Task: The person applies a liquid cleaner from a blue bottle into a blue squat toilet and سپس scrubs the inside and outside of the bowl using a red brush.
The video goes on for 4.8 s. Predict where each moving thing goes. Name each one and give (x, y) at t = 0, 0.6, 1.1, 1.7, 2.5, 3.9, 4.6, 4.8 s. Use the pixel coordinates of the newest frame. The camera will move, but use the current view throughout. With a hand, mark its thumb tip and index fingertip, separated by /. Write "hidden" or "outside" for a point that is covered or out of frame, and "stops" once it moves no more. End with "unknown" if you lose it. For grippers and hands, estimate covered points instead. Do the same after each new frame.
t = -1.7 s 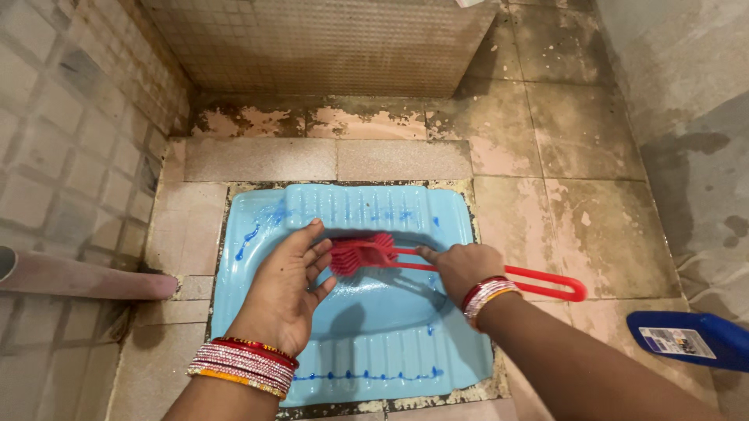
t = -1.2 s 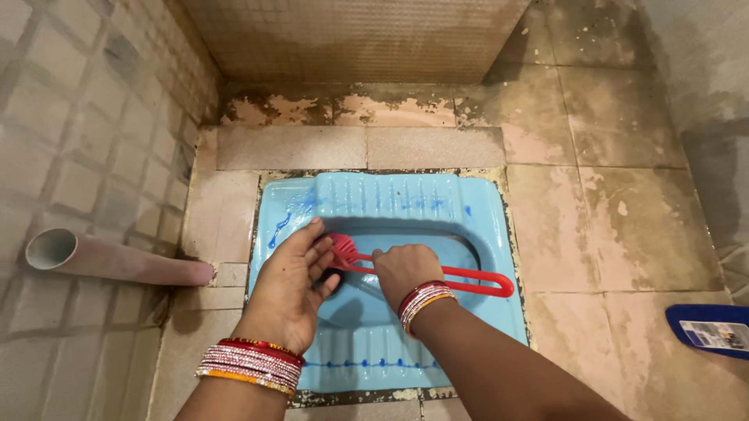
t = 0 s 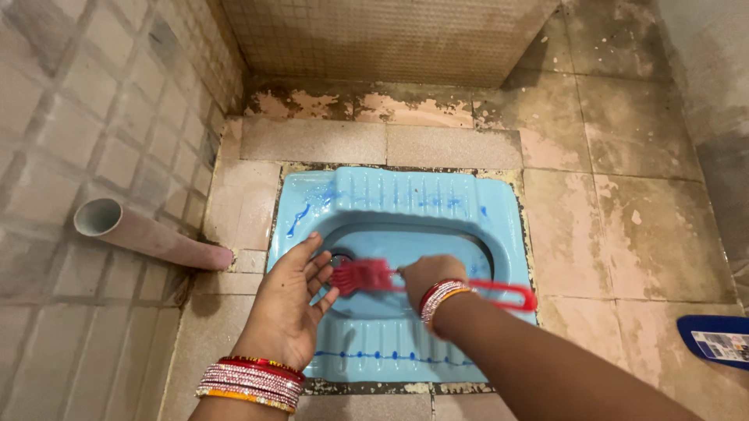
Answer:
red toilet brush: (404, 282) (386, 242) (442, 245) (418, 198) (390, 243) (389, 285) (388, 303) (362, 305)
left hand: (311, 239)/(322, 235) (315, 232)/(327, 231) (332, 215)/(338, 215) (294, 154)/(307, 160) (276, 159)/(291, 170) (247, 235)/(267, 238) (220, 266)/(248, 262) (212, 255)/(239, 255)
right hand: (420, 286)/(398, 268) (403, 247)/(380, 231) (467, 252)/(434, 238) (429, 217)/(416, 188) (401, 262)/(388, 231) (412, 298)/(388, 272) (387, 306)/(382, 298) (355, 276)/(362, 306)

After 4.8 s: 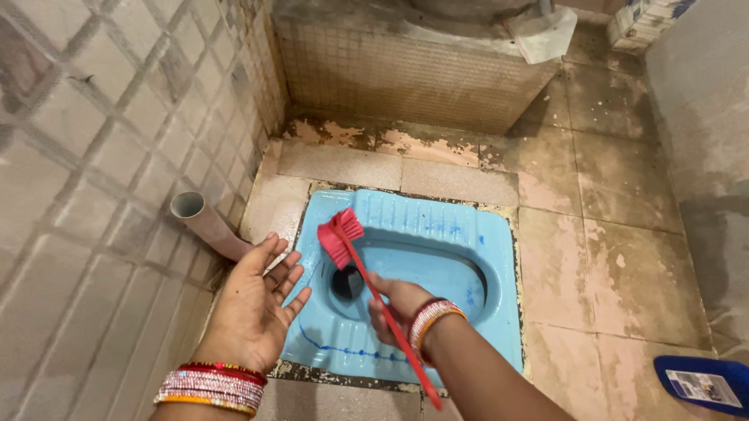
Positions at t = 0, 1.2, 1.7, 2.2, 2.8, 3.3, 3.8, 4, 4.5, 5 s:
red toilet brush: (377, 298) (315, 295) (334, 314) (346, 318) (346, 309) (358, 266) (358, 274) (378, 259) (360, 319) (459, 374)
left hand: (271, 236)/(287, 242) (247, 205)/(262, 213) (254, 204)/(265, 210) (262, 211)/(272, 215) (270, 218)/(280, 221) (273, 216)/(283, 222) (278, 213)/(290, 221) (287, 218)/(296, 223) (295, 247)/(304, 250) (313, 288)/(319, 284)
right hand: (373, 273)/(377, 298) (311, 281)/(307, 291) (316, 310)/(334, 333) (327, 323)/(338, 334) (329, 307)/(339, 314) (347, 236)/(351, 251) (353, 275)/(353, 288) (361, 264)/(367, 264) (364, 344)/(368, 309) (477, 407)/(451, 355)

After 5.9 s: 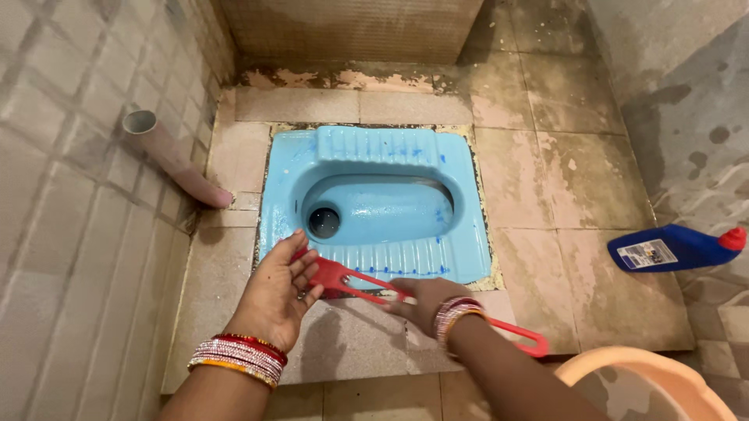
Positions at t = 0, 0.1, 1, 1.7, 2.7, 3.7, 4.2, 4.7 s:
red toilet brush: (392, 294) (372, 292) (432, 292) (478, 293) (543, 266) (526, 292) (533, 261) (543, 261)
left hand: (298, 231)/(308, 239) (301, 234)/(311, 239) (372, 245)/(372, 251) (439, 240)/(432, 244) (471, 226)/(457, 229) (495, 206)/(478, 213) (496, 198)/(484, 204) (492, 201)/(481, 207)
right hand: (386, 311)/(395, 285) (369, 307)/(378, 281) (438, 306)/(433, 278) (487, 306)/(475, 280) (553, 278)/(543, 253) (532, 302)/(522, 291) (542, 268)/(531, 244) (545, 272)/(537, 251)

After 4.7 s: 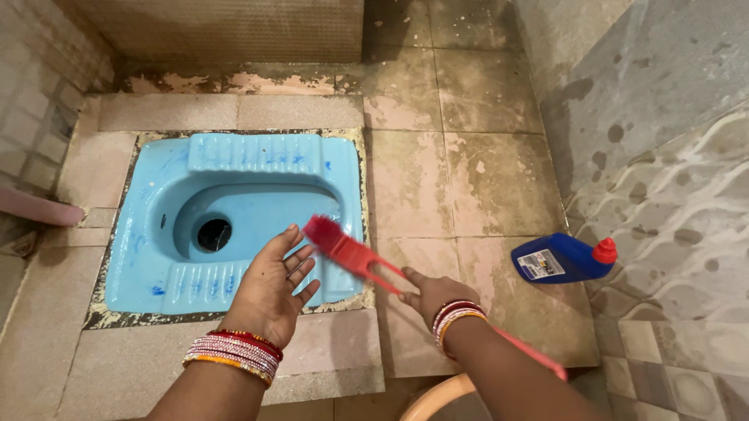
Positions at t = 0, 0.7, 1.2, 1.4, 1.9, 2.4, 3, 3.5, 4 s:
red toilet brush: (405, 287) (382, 333) (308, 319) (340, 326) (190, 333) (161, 344) (198, 361) (291, 369) (178, 390)
left hand: (293, 227)/(304, 231) (229, 248)/(247, 250) (135, 262)/(167, 265) (83, 259)/(122, 260) outside/(35, 264) outside outside/(27, 292) outside/(15, 318) outside
right hand: (400, 300)/(405, 274) (374, 344)/(383, 316) (297, 333)/(308, 304) (331, 338)/(344, 306) (180, 347)/(200, 314) (149, 357)/(173, 323) (183, 374)/(207, 341) (279, 385)/(296, 345) (158, 413)/(183, 368)

